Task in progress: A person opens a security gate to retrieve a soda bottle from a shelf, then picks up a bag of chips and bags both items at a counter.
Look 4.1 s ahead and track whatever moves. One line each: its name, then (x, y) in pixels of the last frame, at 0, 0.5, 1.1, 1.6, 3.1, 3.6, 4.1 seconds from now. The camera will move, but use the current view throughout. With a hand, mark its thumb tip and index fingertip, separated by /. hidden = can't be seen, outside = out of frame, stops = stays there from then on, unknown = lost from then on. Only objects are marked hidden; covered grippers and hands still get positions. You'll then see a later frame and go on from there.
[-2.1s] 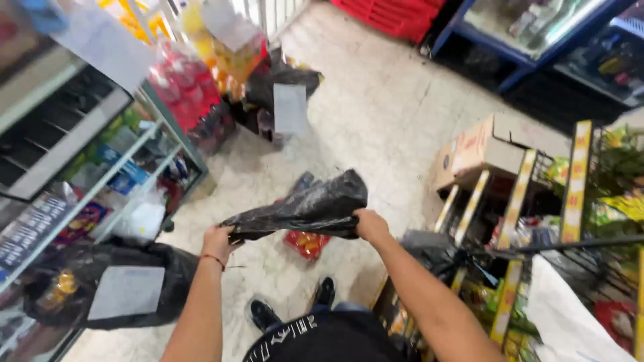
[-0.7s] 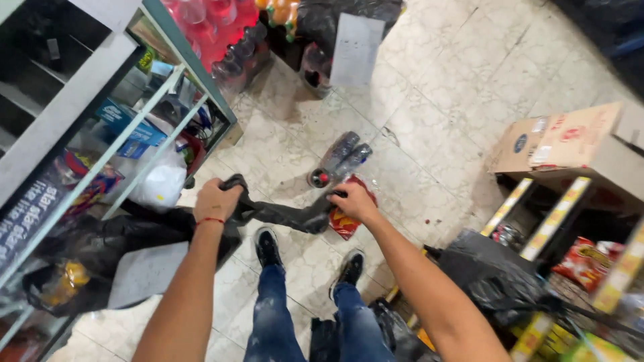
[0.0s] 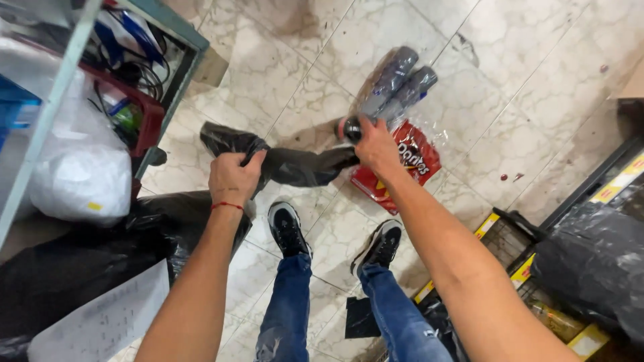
black plastic bag: (287, 164) (287, 160) (284, 144) (292, 135) (293, 138) (296, 146) (279, 149)
cola bottle with red cap: (351, 130) (380, 132) (349, 178) (325, 138) (328, 142) (336, 134) hidden
red Doritos chip pack: (402, 166) (402, 166) (402, 166) (402, 166) (397, 168) (414, 193) (420, 121)
left hand: (258, 152)/(252, 179) (268, 144)/(260, 173) (321, 134)/(309, 183) (252, 133)/(255, 157) (243, 143)/(238, 151) (263, 159)/(257, 165) (261, 151)/(254, 152)
right hand: (360, 142)/(360, 124) (401, 138)/(409, 131) (372, 190)/(375, 176) (316, 137)/(322, 133) (415, 139)/(443, 116) (435, 198)/(443, 178) (486, 179)/(515, 152)

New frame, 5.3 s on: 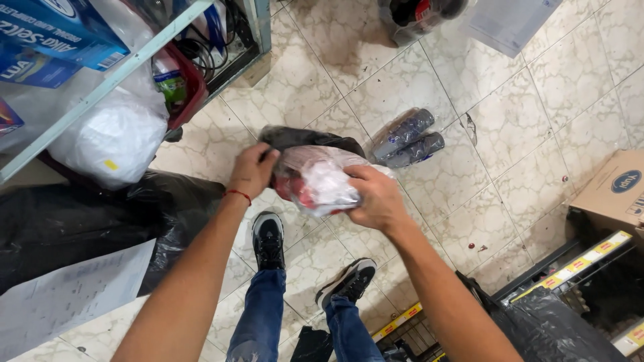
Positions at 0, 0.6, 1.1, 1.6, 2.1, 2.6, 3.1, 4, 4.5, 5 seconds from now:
black plastic bag: (307, 141) (314, 144) (302, 150) (303, 151) (306, 147) (308, 149) (323, 150) (326, 161) (326, 148) (319, 157)
red Doritos chip pack: (320, 179) (329, 171) (297, 175) (300, 167) (300, 167) (299, 164) (309, 163) (323, 181) (302, 170) (311, 177)
left hand: (274, 148)/(270, 149) (290, 175)/(281, 174) (245, 154)/(238, 153) (243, 149)/(238, 151) (248, 161)/(242, 158) (247, 157)/(243, 152) (264, 155)/(263, 160) (260, 151)/(261, 148) (267, 138)/(265, 150) (261, 142)/(257, 145)
right hand: (339, 207)/(345, 192) (306, 184)/(306, 168) (327, 174)/(332, 176) (359, 200)/(359, 196) (363, 185)/(368, 182) (367, 183)/(374, 182) (387, 149)/(376, 161) (285, 156)/(289, 155) (273, 157)/(276, 149) (418, 155)/(416, 156)

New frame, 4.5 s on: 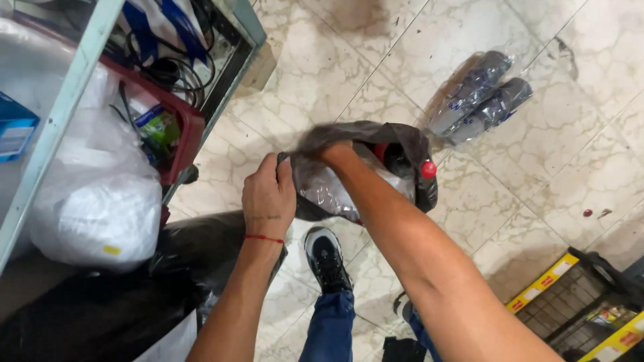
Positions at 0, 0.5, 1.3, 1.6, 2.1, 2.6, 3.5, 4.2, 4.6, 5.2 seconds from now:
black plastic bag: (362, 151) (356, 163) (329, 166) (351, 158) (349, 149) (360, 159) (352, 159) (350, 166) (333, 185) (341, 180)
red Doritos chip pack: (337, 191) (351, 193) (328, 196) (318, 202) (317, 197) (389, 196) (369, 183) (356, 189) (338, 204) (347, 206)
sleeve of plastic cups: (490, 111) (490, 111) (432, 210) (322, 180) (316, 162) (317, 182) (302, 182) (296, 179) (299, 189) (308, 183)
sleeve of plastic cups: (468, 93) (468, 93) (468, 93) (468, 93) (468, 93) (468, 93) (468, 93) (475, 88) (455, 211) (360, 161)
left hand: (280, 160)/(282, 176) (273, 168)/(271, 171) (269, 162)/(268, 164) (279, 161)/(281, 159) (277, 165)/(282, 163) (287, 169)/(291, 168) (286, 190)/(284, 185) (276, 192)/(274, 185) (278, 192)/(277, 186) (291, 191)/(291, 186)
right hand: (299, 172)/(299, 158) (497, 119)/(493, 122) (472, 263)/(477, 213) (337, 215)/(317, 184) (323, 167)/(328, 142) (312, 184)/(315, 171) (330, 183)/(317, 172) (455, 111)/(462, 108) (523, 248)/(525, 197) (377, 172)/(380, 152)

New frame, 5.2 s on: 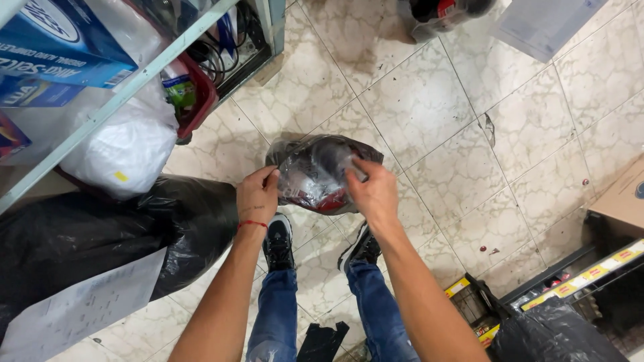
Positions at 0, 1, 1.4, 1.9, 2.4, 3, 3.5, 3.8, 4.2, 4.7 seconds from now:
black plastic bag: (317, 173) (323, 171) (341, 181) (360, 190) (362, 193) (364, 194) (366, 196) (371, 190) (373, 142) (392, 55)
cola bottle with red cap: hidden (371, 175) (407, 181) (431, 196) hidden hidden (430, 205) (441, 201) (479, 178) (501, 72)
red Doritos chip pack: (317, 193) (323, 193) (346, 201) (373, 209) (370, 216) (375, 217) hidden hidden hidden hidden
sleeve of plastic cups: (292, 169) (308, 178) (332, 183) (359, 190) (353, 192) hidden hidden hidden hidden hidden
sleeve of plastic cups: (335, 161) (339, 177) (367, 190) (394, 199) (385, 193) hidden hidden hidden hidden hidden
left hand: (278, 172)/(278, 168) (287, 193)/(273, 198) (308, 186)/(309, 204) (327, 208)/(323, 220) (333, 219)/(313, 207) (355, 224)/(347, 214) (412, 218)/(393, 222) (400, 201)/(399, 215) (417, 167)/(407, 183) (432, 83)/(415, 99)
right hand: (345, 172)/(350, 160) (389, 187)/(384, 194) (414, 217)/(407, 211) (419, 228)/(420, 227) (405, 224)/(400, 217) (416, 218)/(412, 211) (394, 251)/(389, 253) (404, 257)/(396, 259) (437, 252)/(432, 239) (410, 142)/(384, 156)

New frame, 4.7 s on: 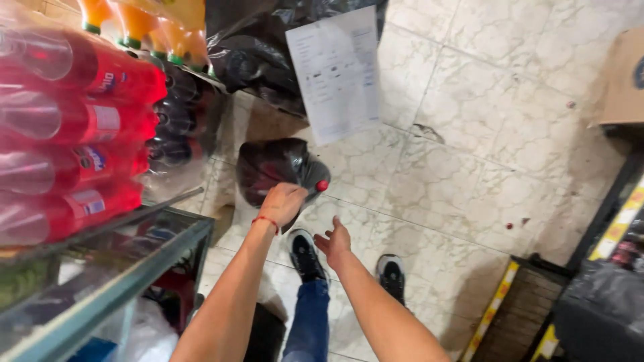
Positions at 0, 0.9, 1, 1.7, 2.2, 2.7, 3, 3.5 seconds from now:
black plastic bag: (280, 173) (272, 136) (278, 134) (278, 134) (278, 134) (278, 134) hidden hidden
cola bottle with red cap: (321, 186) hidden hidden (311, 165) hidden hidden hidden hidden
left hand: (305, 192)/(304, 205) (245, 140)/(231, 119) (252, 153)/(235, 132) (267, 303)/(239, 278) outside outside outside outside
right hand: (338, 217)/(333, 228) (335, 162)/(322, 169) (340, 168)/(329, 176) (424, 277)/(429, 265) (301, 338)/(291, 266) unknown

